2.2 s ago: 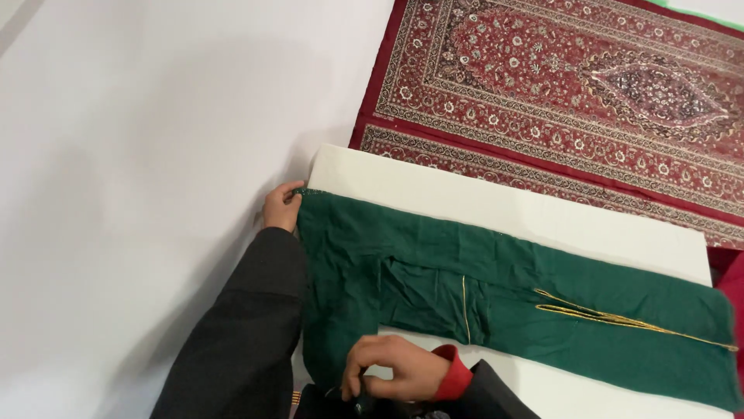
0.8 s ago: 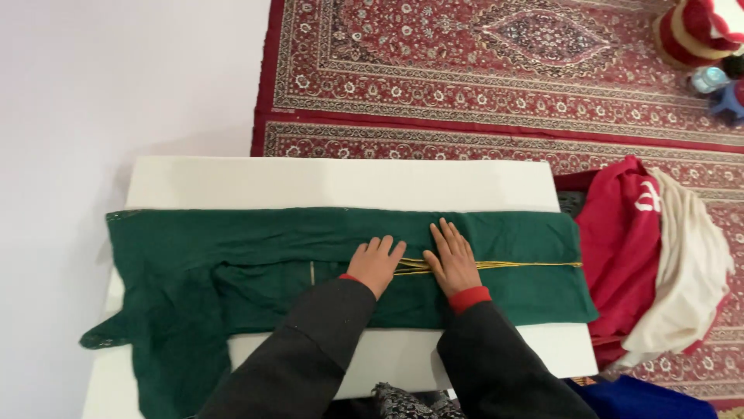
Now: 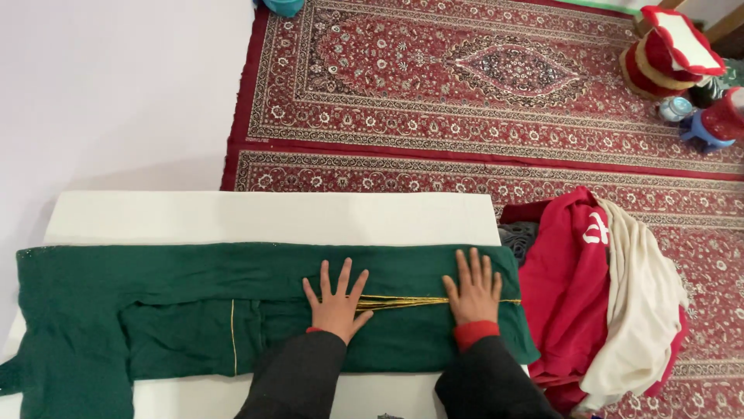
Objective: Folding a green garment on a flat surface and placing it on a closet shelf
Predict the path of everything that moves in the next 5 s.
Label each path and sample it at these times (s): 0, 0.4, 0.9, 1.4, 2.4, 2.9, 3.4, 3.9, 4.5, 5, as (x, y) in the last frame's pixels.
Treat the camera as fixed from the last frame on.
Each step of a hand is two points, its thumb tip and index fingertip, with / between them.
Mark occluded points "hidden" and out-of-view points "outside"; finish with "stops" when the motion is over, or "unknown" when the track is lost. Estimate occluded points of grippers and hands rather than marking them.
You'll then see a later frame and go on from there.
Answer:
green garment with gold embellishments: (267, 308) (267, 308) (267, 308) (267, 308) (225, 322) (272, 309) (276, 316) (289, 308) (284, 315) (273, 316)
left hand: (372, 309)/(366, 273) (352, 305)/(347, 273) (226, 307)/(215, 284) (38, 390)/(48, 365) (16, 361)/(45, 322) (106, 326)/(107, 302) (117, 317)/(116, 296) (78, 270)/(84, 247) (74, 284)/(56, 249) (146, 331)/(139, 278)
right hand: (445, 279)/(459, 252) (396, 293)/(411, 262) (294, 294)/(298, 263) (169, 333)/(161, 300) (137, 356)/(151, 321) (201, 316)/(226, 272) (258, 301)/(275, 287) (313, 276)/(318, 269) (303, 275)/(321, 258) (289, 298)/(293, 268)

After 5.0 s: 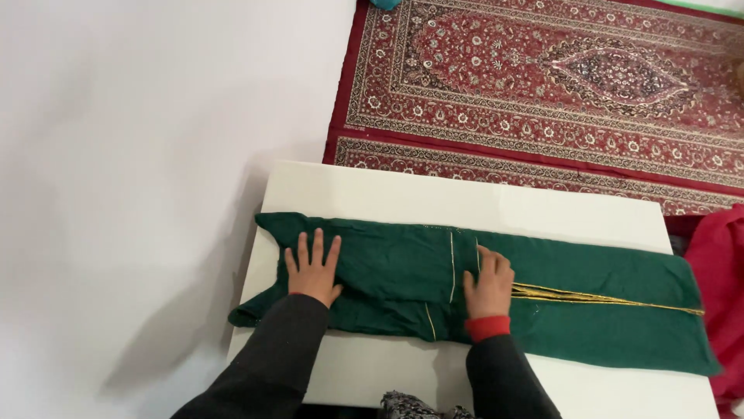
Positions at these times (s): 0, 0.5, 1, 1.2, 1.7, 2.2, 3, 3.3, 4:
green garment with gold embellishments: (465, 289) (486, 285) (486, 285) (486, 285) (502, 293) (481, 284) (580, 280) (594, 286) (616, 291)
left hand: (341, 287)/(341, 240) (387, 284)/(381, 254) (451, 304)/(445, 272) (435, 302)/(425, 272) (336, 311)/(307, 330) (331, 279)/(330, 275) (546, 308)/(549, 267) (594, 332)/(585, 311) (644, 339)/(649, 307)
right hand: (465, 275)/(477, 248) (431, 267)/(445, 236) (452, 288)/(464, 255) (480, 284)/(492, 254) (454, 286)/(462, 252) (336, 254)/(331, 233) (504, 202)/(468, 209) (576, 225)/(532, 224) (653, 265)/(608, 251)

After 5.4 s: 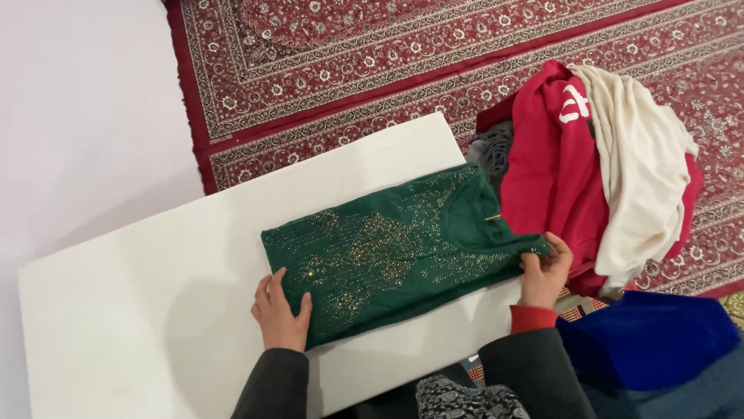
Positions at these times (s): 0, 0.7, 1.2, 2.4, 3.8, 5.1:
green garment with gold embellishments: (395, 254) (377, 270) (368, 277) (357, 269) (369, 269) (429, 240)
left hand: (306, 296)/(284, 272) (283, 337)/(269, 310) (262, 268)/(249, 262) (303, 281)/(284, 252) (268, 310)/(241, 294) (474, 201)/(458, 209)
right hand: (528, 254)/(551, 237) (417, 277)/(414, 258) (419, 252)/(419, 235) (393, 224)/(401, 194) (446, 261)/(472, 231) (507, 283)/(505, 272)

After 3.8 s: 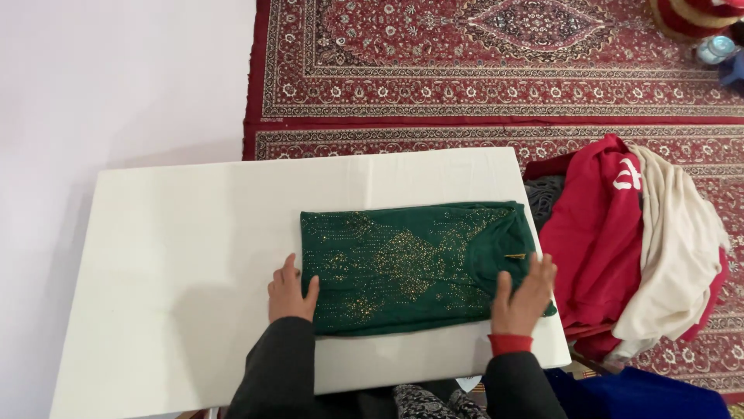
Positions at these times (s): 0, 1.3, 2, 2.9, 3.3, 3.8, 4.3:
green garment with gold embellishments: (418, 268) (479, 256) (486, 255) stops
left hand: (316, 278)/(294, 257) (539, 230)/(522, 233) (480, 238)/(482, 213) (481, 255)/(487, 227) (473, 251)/(467, 218) (456, 229)/(451, 197) (470, 237)/(474, 206)
right hand: (503, 275)/(532, 256) (544, 314)/(544, 304) (470, 258)/(488, 234) (482, 261)/(491, 238) (512, 262)/(537, 243) (534, 261)/(551, 244) (489, 218)/(504, 194)

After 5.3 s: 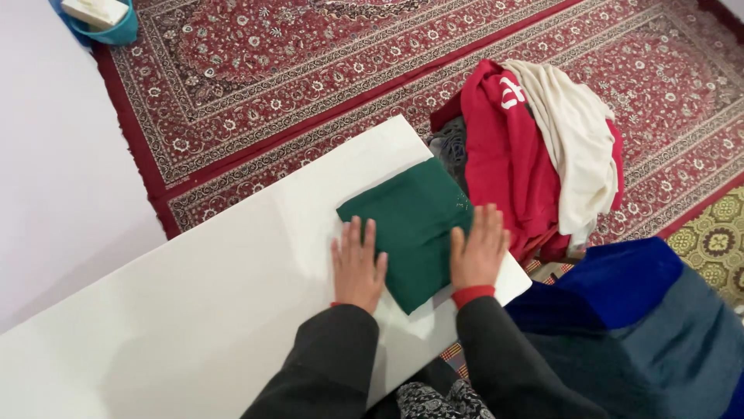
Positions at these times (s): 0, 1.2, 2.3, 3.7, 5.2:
green garment with gold embellishments: (413, 233) (424, 237) (404, 321) outside outside
left hand: (384, 253)/(370, 221) (365, 216)/(356, 210) (368, 308)/(359, 294) outside outside
right hand: (455, 230)/(477, 211) (437, 283)/(438, 281) (444, 327)/(455, 319) outside outside

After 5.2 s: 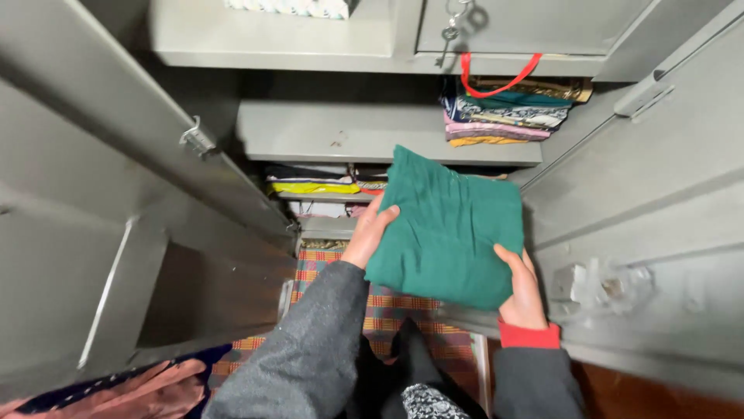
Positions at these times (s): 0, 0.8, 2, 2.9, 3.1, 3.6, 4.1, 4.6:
green garment with gold embellishments: (448, 233) (473, 182) (518, 129) (551, 15) (551, 12) (540, 29) (522, 64) (530, 53)
left hand: (404, 207)/(399, 187) (428, 166)/(430, 148) (453, 128)/(461, 116) (487, 21)/(487, 15) (484, 2)/outside (486, 23)/(478, 7) (497, 61)/(488, 10) (500, 58)/(491, 8)
right hand: (495, 247)/(503, 230) (517, 206)/(513, 192) (535, 143)/(562, 136) (587, 12)/(602, 7) (584, 27)/(606, 25) (607, 24)/(623, 18) (557, 51)/(575, 46) (557, 26)/outside

